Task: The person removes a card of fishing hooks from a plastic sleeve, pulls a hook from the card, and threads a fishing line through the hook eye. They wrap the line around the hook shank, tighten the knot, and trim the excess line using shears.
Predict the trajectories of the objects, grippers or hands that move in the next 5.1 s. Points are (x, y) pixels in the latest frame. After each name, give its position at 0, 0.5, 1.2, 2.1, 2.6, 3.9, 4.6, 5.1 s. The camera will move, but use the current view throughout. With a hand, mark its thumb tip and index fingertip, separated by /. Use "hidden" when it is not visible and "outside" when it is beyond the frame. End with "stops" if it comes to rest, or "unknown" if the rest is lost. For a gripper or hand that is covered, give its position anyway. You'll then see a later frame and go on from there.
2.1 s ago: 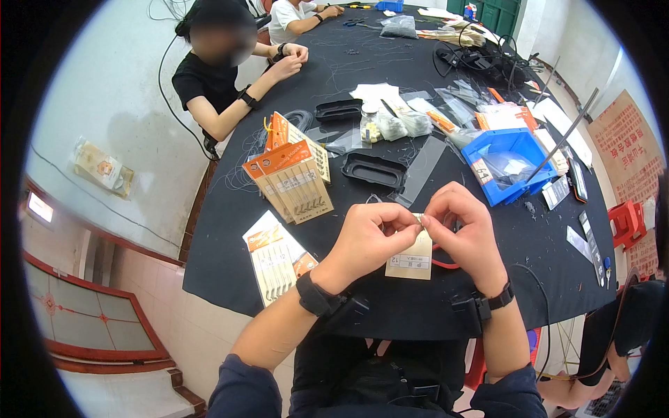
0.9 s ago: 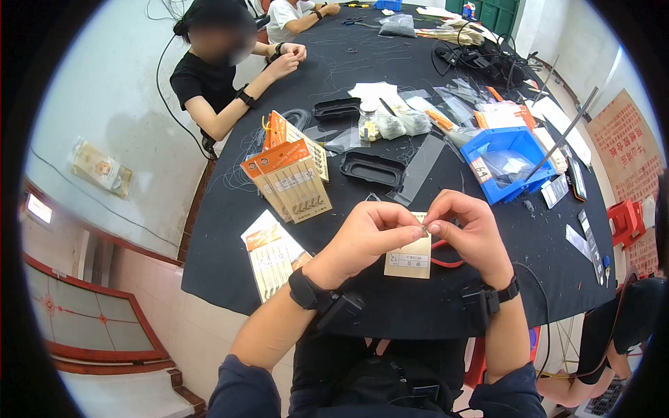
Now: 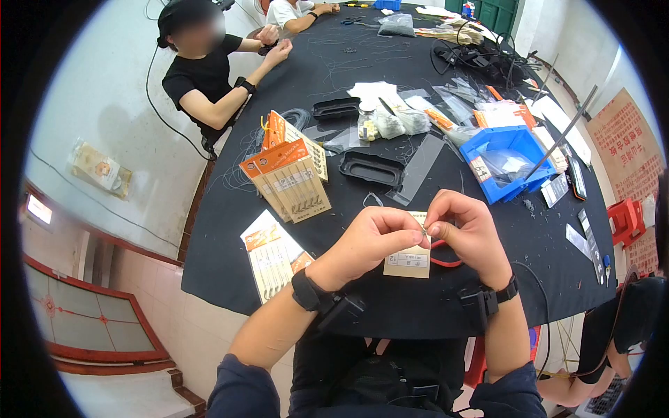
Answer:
small fishing hook with line: (425, 232) (419, 228) (422, 227) (417, 223) (416, 221) (399, 203) (399, 202) (405, 208)
red-handled pliers: (440, 252) (440, 252) (440, 252) (423, 264) (465, 285) (419, 211) (415, 216) (418, 226)
left hand: (419, 236)/(424, 244) (415, 232)/(419, 239) (415, 235)/(419, 242) (408, 221)/(415, 228) (410, 219)/(414, 228) (395, 205)/(401, 207) (395, 207)/(401, 208) (399, 213)/(406, 216)
right hand: (425, 229)/(428, 224) (424, 236)/(424, 220) (427, 221)/(432, 219) (440, 274)/(447, 260) (489, 287)/(483, 301) (433, 238)/(444, 229) (434, 238)/(440, 233) (451, 230)/(462, 250)

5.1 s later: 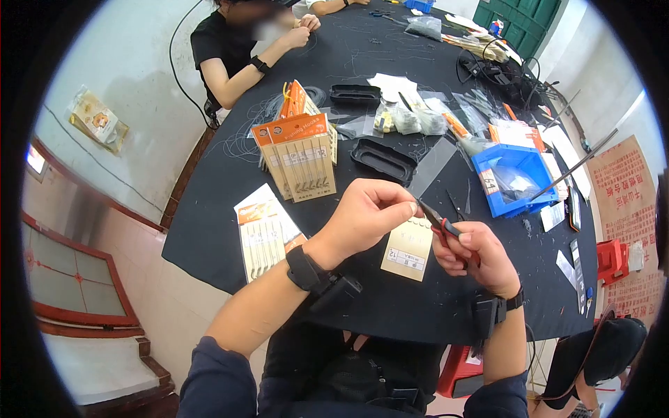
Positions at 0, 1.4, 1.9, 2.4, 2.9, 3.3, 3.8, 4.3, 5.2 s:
small fishing hook with line: (418, 205) (421, 207) (419, 202) (434, 228) (438, 236) (437, 236) (435, 237) (427, 226) (416, 204)
red-handled pliers: (441, 225) (447, 229) (447, 220) (479, 198) (468, 212) (468, 214) (461, 212) (468, 205) (443, 220)
left hand: (412, 209)/(417, 213) (414, 211)/(422, 216) (414, 205)/(421, 209) (428, 229)/(432, 238) (430, 235)/(432, 244) (432, 236)/(428, 244) (429, 237)/(427, 244) (418, 228)/(421, 236) (407, 206)/(410, 211)
right hand: (462, 235)/(467, 257) (470, 222)/(483, 250) (469, 231)/(470, 252) (453, 234)/(452, 211) (439, 243)/(442, 230) (439, 243)/(442, 232) (436, 245)/(437, 228) (447, 232)/(450, 230) (440, 247)/(449, 243)

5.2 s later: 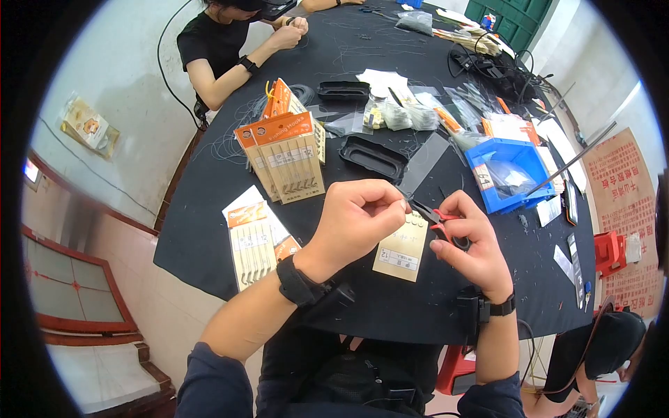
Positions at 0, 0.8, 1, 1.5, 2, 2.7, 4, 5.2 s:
small fishing hook with line: (408, 204) (411, 208) (410, 208) (409, 202) (411, 208) (417, 206) (416, 205) (426, 222)
red-handled pliers: (436, 219) (433, 223) (432, 222) (428, 225) (433, 234) (441, 232) (472, 196) (440, 214)
left hand: (398, 206)/(401, 211) (401, 212)/(404, 216) (401, 211)/(405, 215) (401, 207)/(407, 213) (407, 212)/(413, 217) (410, 209)/(417, 215) (408, 209)/(414, 215) (422, 224)/(424, 235)
right hand: (433, 248)/(442, 243) (429, 249)/(436, 245) (429, 247)/(435, 247) (439, 236)/(437, 260) (453, 229)/(473, 263) (458, 220)/(483, 251) (466, 212)/(470, 225) (435, 229)/(437, 210)

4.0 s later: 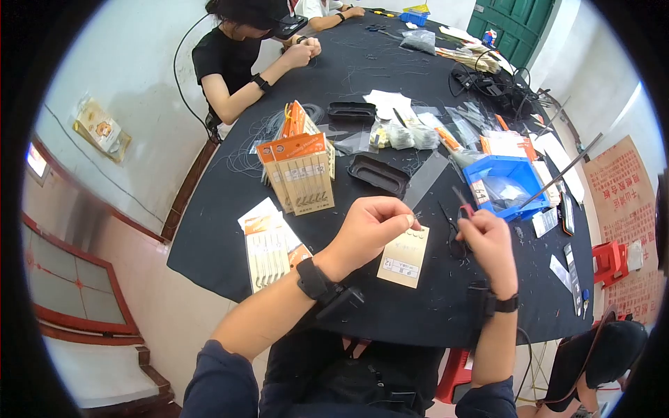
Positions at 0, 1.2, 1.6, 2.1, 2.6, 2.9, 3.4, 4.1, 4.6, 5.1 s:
small fishing hook with line: (416, 217) (425, 232) (428, 235) (429, 238) (428, 240) (426, 240) (425, 242) (420, 235) (419, 232) (412, 213)
red-handled pliers: (466, 209) (435, 223) stops
black scissors: (453, 234) (453, 234) (453, 234) (453, 234) (453, 234) (453, 234) (453, 234) (453, 234) (455, 239) (485, 212)
left hand: (409, 221)/(414, 226) (421, 234)/(423, 244) (423, 237)/(426, 248) (426, 242)/(428, 253) (423, 244)/(425, 252) (422, 245)/(422, 252) (418, 245)/(419, 253) (415, 237)/(415, 246) (413, 233)/(415, 240) (403, 219)/(408, 222)
right hand: (463, 224)/(466, 236) (433, 238)/(435, 221) (434, 235)/(437, 233) (434, 237)/(436, 233) (430, 245)/(435, 232) (432, 243)/(435, 233) (435, 245)/(441, 239) (467, 239)/(475, 236) (457, 253)/(473, 251) (486, 231)/(467, 222)

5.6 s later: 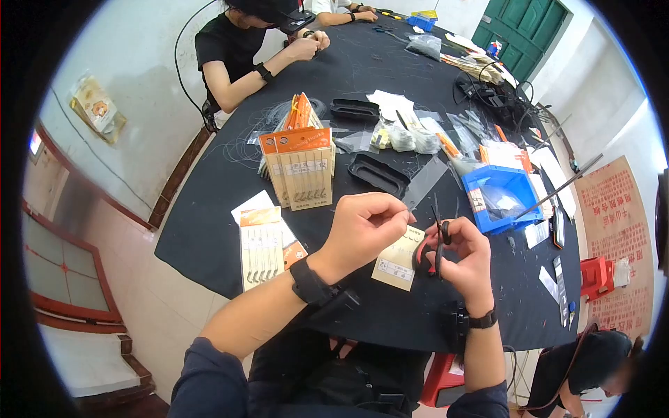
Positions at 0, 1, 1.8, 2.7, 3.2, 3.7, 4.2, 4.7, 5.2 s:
small fishing hook with line: (411, 212) (411, 214) (416, 222) (432, 256) (433, 259) (426, 248) (418, 227) (419, 231) (420, 235)
black scissors: (440, 234) (419, 235) (422, 233) (479, 253) (482, 259) (486, 248) (449, 249) (435, 247) (432, 248)
left hand: (402, 217)/(406, 218) (403, 217)/(405, 221) (405, 223)/(409, 226) (429, 258)/(429, 267) (430, 263)/(432, 274) (419, 253)/(423, 262) (408, 231)/(412, 237) (411, 238)/(413, 244) (412, 241)/(412, 247)
right hand: (431, 254)/(445, 242) (426, 263)/(441, 252) (425, 256)/(436, 240) (436, 262)/(465, 236) (438, 262)/(467, 238) (442, 253)/(463, 227) (434, 259)/(447, 253) (430, 267)/(444, 260) (429, 267)/(442, 262)

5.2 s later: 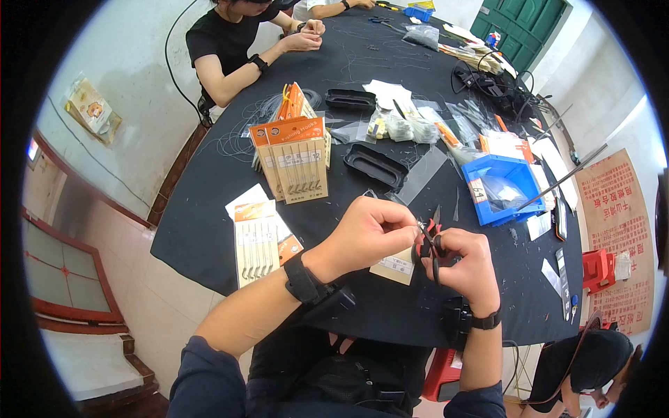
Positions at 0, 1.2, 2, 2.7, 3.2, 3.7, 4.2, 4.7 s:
black scissors: (431, 242) (446, 240) (441, 238) (435, 242) stops
right hand: (429, 261)/(443, 255) (435, 252)/(459, 255) (441, 254)/(453, 251) (440, 260)/(451, 253) (442, 261)/(452, 252) (434, 254)/(453, 256) stops

